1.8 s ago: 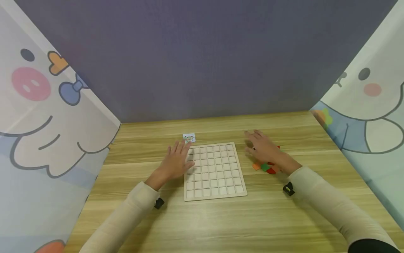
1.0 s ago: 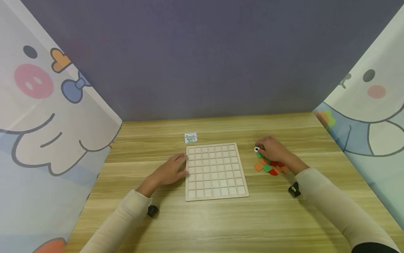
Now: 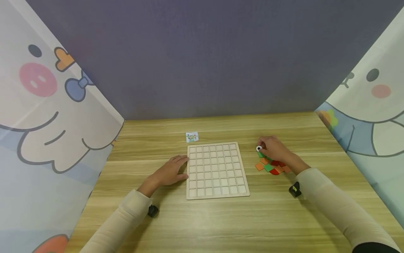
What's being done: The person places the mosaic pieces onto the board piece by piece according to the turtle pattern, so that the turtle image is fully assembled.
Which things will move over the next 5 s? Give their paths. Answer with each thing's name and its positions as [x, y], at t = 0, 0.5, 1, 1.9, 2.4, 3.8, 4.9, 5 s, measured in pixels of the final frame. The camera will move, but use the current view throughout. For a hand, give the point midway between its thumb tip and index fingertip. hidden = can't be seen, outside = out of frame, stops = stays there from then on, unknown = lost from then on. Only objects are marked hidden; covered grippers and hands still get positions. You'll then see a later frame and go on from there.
white eye tile: [259, 148] [258, 148] [254, 146] [238, 143] [224, 145] [195, 152] [192, 155] [192, 155]
right hand: [261, 150] [261, 149] [256, 147] [241, 143] [225, 145] [196, 152] [192, 157] [193, 157]

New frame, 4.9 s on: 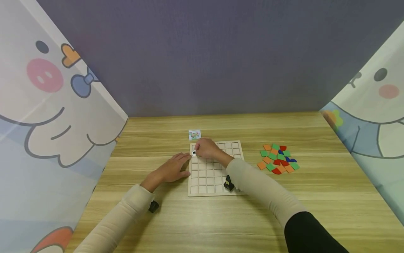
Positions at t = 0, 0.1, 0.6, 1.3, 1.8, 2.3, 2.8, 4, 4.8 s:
right hand: [195, 154] [195, 154] [194, 153] [203, 146] [219, 143] [241, 141] [258, 146] [266, 154] [264, 151]

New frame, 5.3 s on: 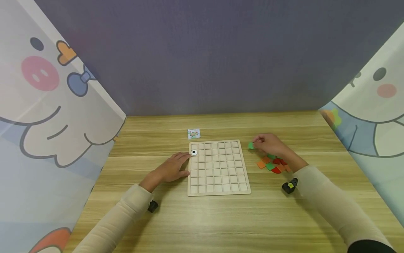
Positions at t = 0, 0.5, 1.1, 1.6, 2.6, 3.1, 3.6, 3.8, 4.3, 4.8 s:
green square tile: [251, 145] [236, 145] [219, 146] [210, 149] [197, 155] [195, 158] stops
right hand: [254, 145] [238, 145] [220, 145] [211, 148] [197, 155] [194, 158] [193, 159] [194, 158] [203, 152] [218, 146]

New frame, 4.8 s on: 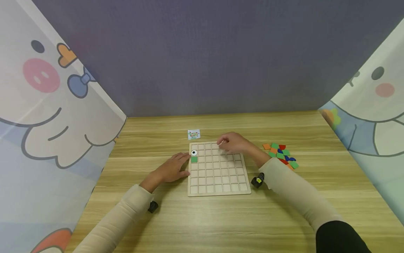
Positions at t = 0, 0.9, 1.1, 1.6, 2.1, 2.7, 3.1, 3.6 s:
right hand: [218, 147] [252, 140] [260, 140] [280, 140] [285, 148] stops

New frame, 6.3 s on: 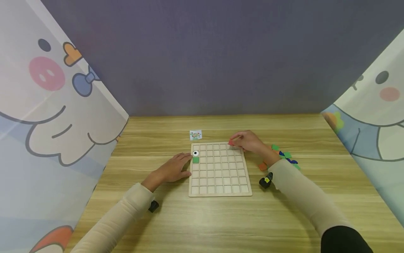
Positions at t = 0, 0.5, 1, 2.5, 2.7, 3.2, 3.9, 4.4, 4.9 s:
red quarter-circle tile: [232, 143] [220, 145] [209, 149] [203, 153] stops
right hand: [232, 141] [218, 144] [207, 149] [201, 154] [201, 153] [208, 149] [230, 142] [246, 141] [262, 139]

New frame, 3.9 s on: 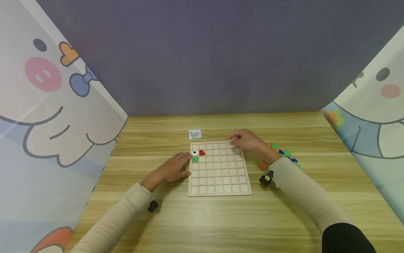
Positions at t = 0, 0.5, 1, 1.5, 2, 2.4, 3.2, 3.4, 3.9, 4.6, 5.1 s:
green square tile: [275, 146] [275, 146] [275, 146] [275, 146] [275, 146] [274, 145] [273, 145] [272, 145] [266, 141] [245, 141] [231, 143]
right hand: [230, 141] [246, 140] [262, 138] [274, 142] [276, 146] [277, 147] [277, 146] [276, 144] [269, 141] [247, 140] [233, 142]

